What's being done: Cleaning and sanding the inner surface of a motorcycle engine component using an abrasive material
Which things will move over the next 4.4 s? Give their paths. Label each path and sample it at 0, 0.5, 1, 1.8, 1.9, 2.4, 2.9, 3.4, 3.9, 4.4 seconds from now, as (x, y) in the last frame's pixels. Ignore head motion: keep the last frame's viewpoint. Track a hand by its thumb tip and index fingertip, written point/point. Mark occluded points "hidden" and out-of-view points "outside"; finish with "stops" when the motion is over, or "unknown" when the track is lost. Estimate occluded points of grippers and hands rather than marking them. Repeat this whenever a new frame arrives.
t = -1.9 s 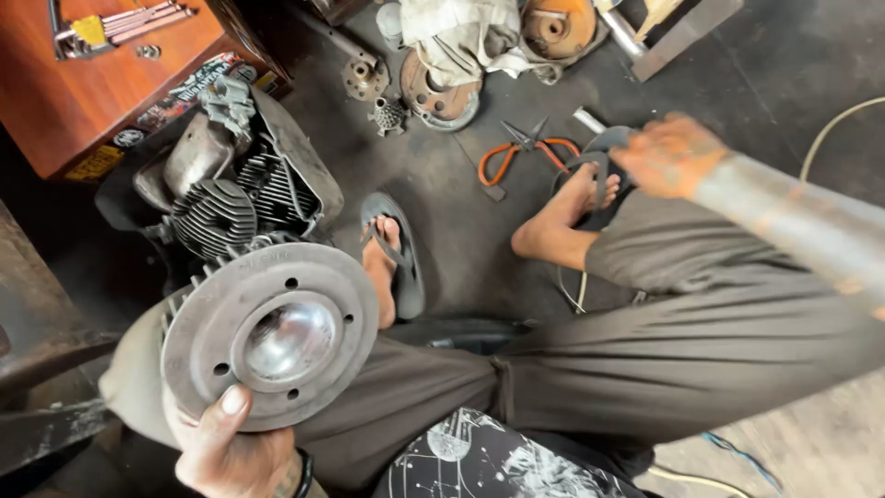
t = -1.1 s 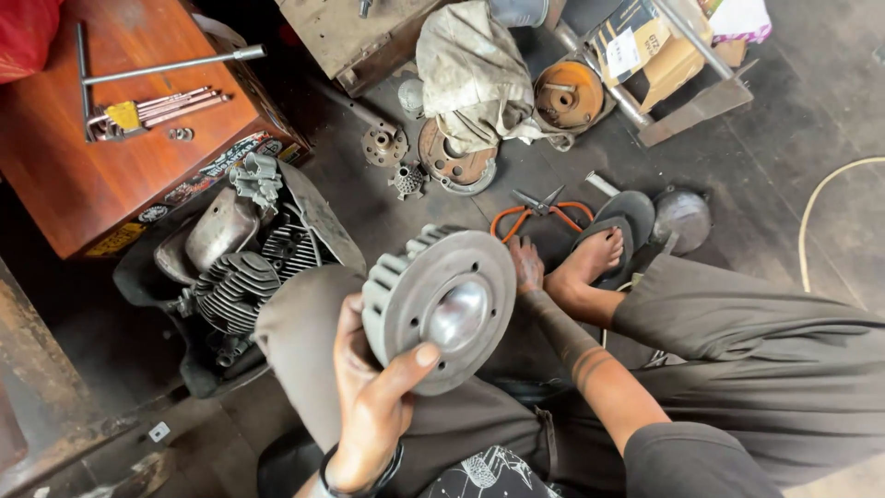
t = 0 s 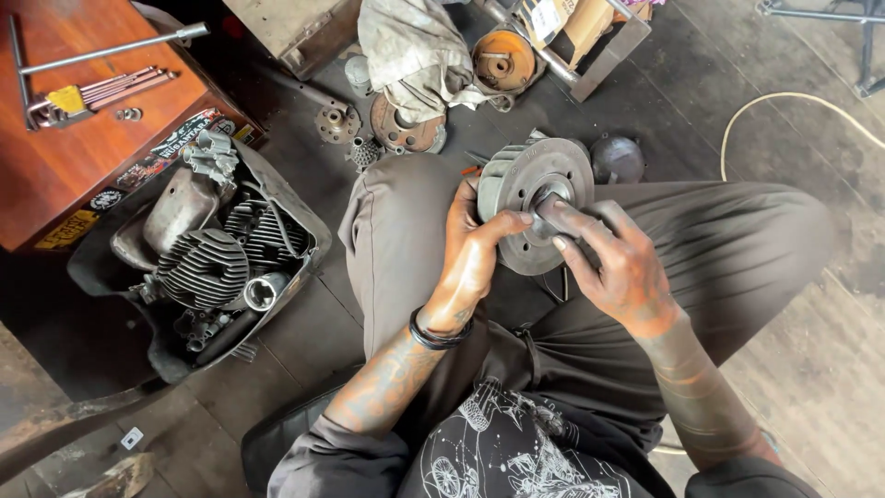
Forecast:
round finned metal cylinder head: (536, 205) (517, 192) (453, 192) (493, 189) (490, 192) (485, 188) (496, 189) stops
small folded gray sandpaper: (548, 214) (543, 197) (458, 209) (495, 197) (494, 198) (491, 191) (523, 178) (539, 187) (532, 192) (523, 198)
left hand: (532, 216)/(506, 189) (524, 217)/(477, 180) (458, 219)/(419, 207) (496, 217)/(441, 170) (492, 215)/(440, 170) (485, 216)/(433, 171) (514, 223)/(440, 170) (500, 223)/(437, 172) stops
right hand: (554, 237)/(552, 214) (545, 220)/(539, 190) (475, 240)/(476, 218) (517, 218)/(503, 209) (517, 228)/(501, 209) (507, 222)/(493, 203) (523, 209)/(508, 199) (528, 217)/(514, 216) (520, 221)/(508, 212) (518, 234)/(499, 208)

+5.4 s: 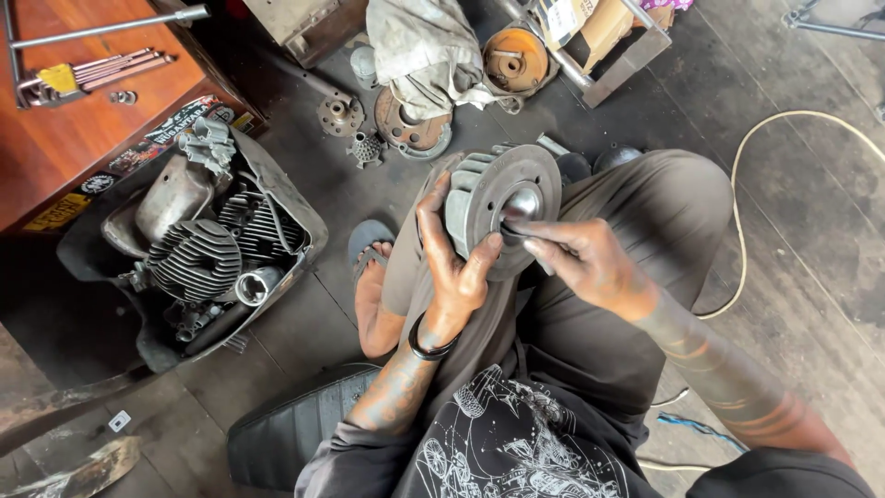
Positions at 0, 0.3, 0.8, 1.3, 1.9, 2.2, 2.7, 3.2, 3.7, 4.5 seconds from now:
small folded gray sandpaper: (516, 227) (520, 203) (512, 205) (526, 211) (531, 200) (534, 201) (535, 198) (546, 220) (532, 202) (541, 196)
left hand: (506, 238)/(449, 178) (510, 232)/(453, 174) (500, 227)/(444, 167) (508, 240)/(457, 176) (508, 243)/(452, 182) (515, 241)/(459, 183) (513, 242)/(455, 184) (519, 254)/(462, 189) (515, 249)/(459, 188) (521, 244)/(464, 183)
right hand: (531, 246)/(514, 226) (529, 218)/(517, 207) (517, 221)/(512, 213) (528, 222)/(538, 204) (522, 193)/(543, 199) (525, 209)/(548, 217) (529, 207)/(557, 214) (538, 231)/(550, 227) (521, 193)/(542, 202) (543, 186)/(551, 195)

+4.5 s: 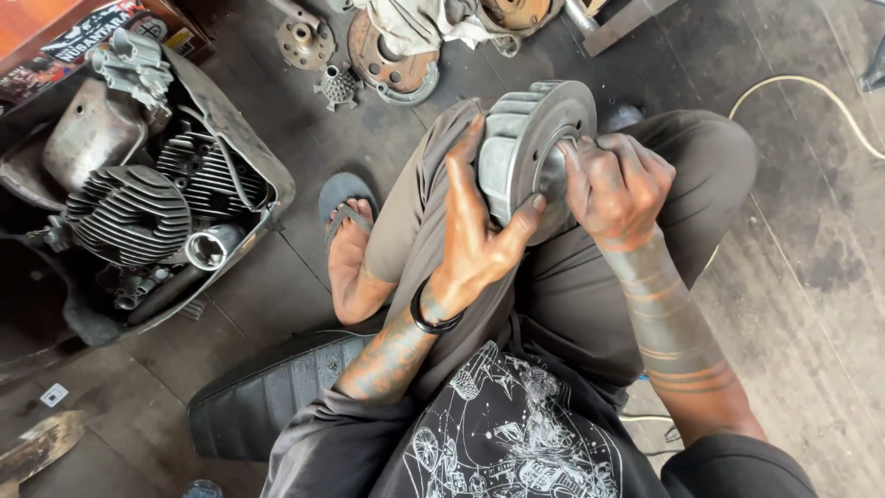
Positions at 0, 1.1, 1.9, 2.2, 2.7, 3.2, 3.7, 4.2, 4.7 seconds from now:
round finned metal cylinder head: (536, 156) (547, 156) (539, 152) (545, 153) (558, 152) (554, 154) (545, 155) (541, 148) (563, 144)
small folded gray sandpaper: (568, 147) (572, 158) (564, 154) (572, 142) (577, 162) (578, 152) (575, 161) (560, 155) (599, 137)
left hand: (545, 202)/(483, 124) (539, 198)/(494, 117) (534, 192)/(488, 114) (538, 200)/(486, 117) (561, 190)/(509, 110) (559, 195)/(508, 119) (552, 198)/(496, 119) (549, 191)/(492, 117) (556, 192)/(496, 110)
right hand: (572, 134)/(580, 147) (561, 174)/(584, 181) (552, 177)/(572, 183) (573, 129)/(592, 156) (562, 177)/(581, 163) (585, 153)/(583, 159) (562, 173)/(577, 176) (561, 164)/(568, 171) (614, 142)/(591, 145)

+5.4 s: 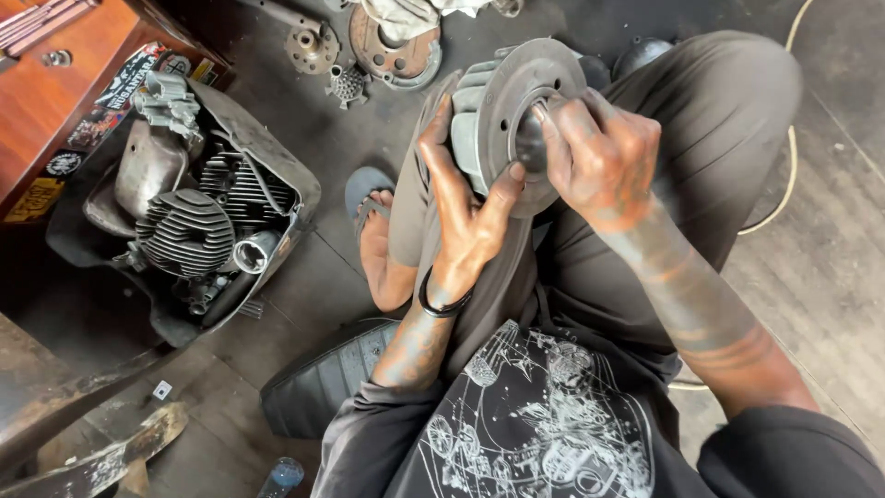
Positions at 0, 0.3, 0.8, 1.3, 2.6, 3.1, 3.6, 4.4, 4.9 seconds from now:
round finned metal cylinder head: (520, 126) (531, 126) (534, 121) (520, 117) (498, 161) (480, 171) (494, 172) (435, 195) (398, 299)
small folded gray sandpaper: (543, 108) (559, 123) (577, 125) (549, 101) (755, 210) (694, 179) (622, 200) (616, 182) (566, 184)
left hand: (519, 175)/(450, 101) (526, 169)/(466, 100) (535, 173)/(469, 101) (519, 174)/(442, 105) (451, 195)/(426, 120) (436, 214)/(406, 125) (457, 212)/(417, 124) (404, 159)/(435, 99) (352, 278)/(419, 166)
right hand: (547, 110)/(558, 122) (553, 137)/(566, 135) (562, 134)/(578, 135) (552, 99)/(569, 126) (773, 187)/(767, 187) (709, 168)/(705, 154) (606, 202)/(610, 187) (601, 184)/(607, 173) (550, 199)/(544, 163)

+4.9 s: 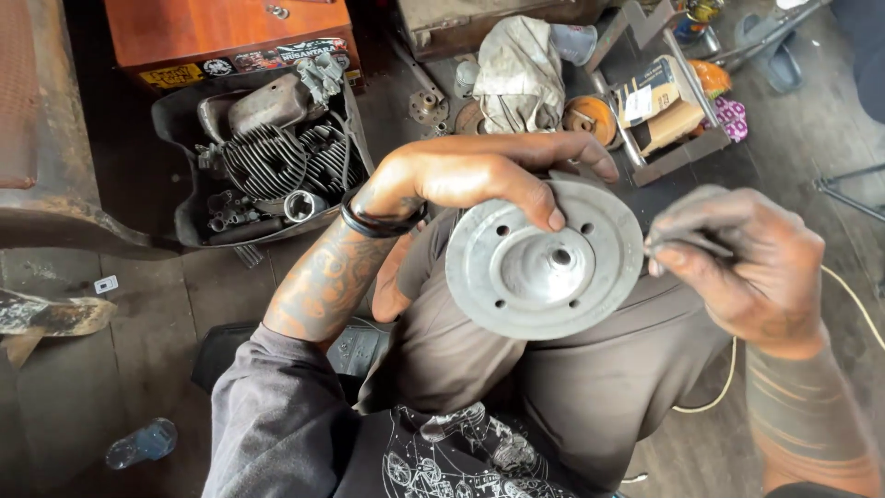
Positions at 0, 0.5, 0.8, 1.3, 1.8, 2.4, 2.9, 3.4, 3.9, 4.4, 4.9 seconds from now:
round finned metal cylinder head: (545, 257) (527, 222) (536, 187) (550, 178) (594, 172) (615, 180) (640, 185) (635, 181) (624, 178) (610, 175) (610, 176)
small folded gray sandpaper: (680, 245) (621, 207) (595, 163) (609, 152) (649, 163) (653, 189) (658, 206) (655, 201) (640, 201) (608, 196) (607, 198)
left hand: (547, 218)/(607, 185) (540, 190)/(586, 168) (558, 151)/(563, 118) (535, 174)/(519, 104) (583, 163)/(585, 106) (607, 166)/(604, 116) (628, 174)/(627, 120) (626, 173)/(621, 119) (609, 172)/(615, 116) (593, 165)/(601, 115) (592, 167)/(602, 115)
right hand: (662, 252)/(674, 225) (612, 208)/(639, 197) (585, 162)/(602, 161) (609, 141)/(621, 141) (652, 163)/(663, 161) (641, 187)/(643, 178) (645, 195)/(668, 199) (650, 221)/(642, 193) (638, 227)/(645, 190) (609, 218)/(604, 196) (609, 215)/(602, 187)

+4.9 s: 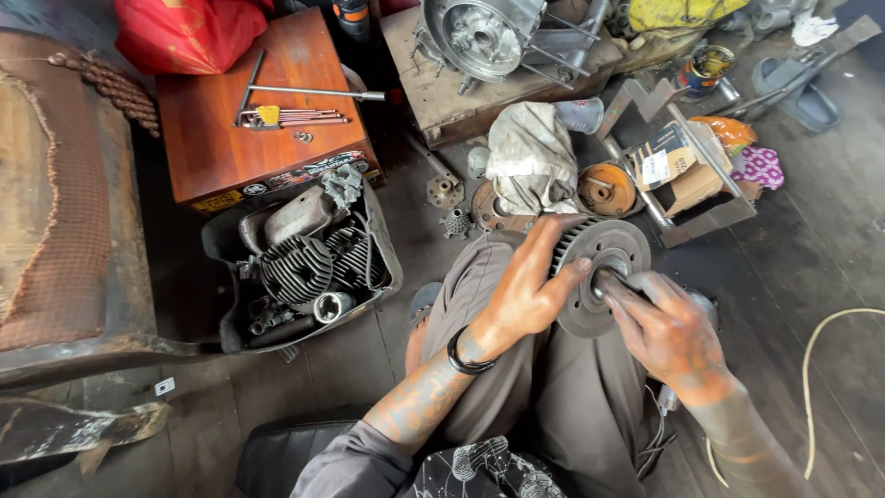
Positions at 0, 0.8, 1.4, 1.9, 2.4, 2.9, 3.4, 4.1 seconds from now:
round finned metal cylinder head: (600, 275) (610, 278) (616, 275) (619, 276) (622, 278) (620, 281) (617, 283) (605, 282)
small folded gray sandpaper: (608, 284) (616, 302) (630, 281) (629, 276) (629, 299) (622, 299) (618, 301) (607, 297)
left hand: (581, 268)/(584, 221) (597, 268)/(595, 223) (600, 266)/(598, 221) (600, 266)/(600, 223) (601, 267)/(600, 225) (602, 272)/(602, 229) (599, 272)/(599, 229) (589, 272)/(591, 226)
right hand: (613, 299)/(601, 275) (621, 320)/(617, 302) (629, 288)/(629, 288) (632, 285)/(624, 276) (640, 316)/(623, 294) (626, 317)/(609, 297) (626, 312)/(610, 297) (619, 311)/(600, 296)

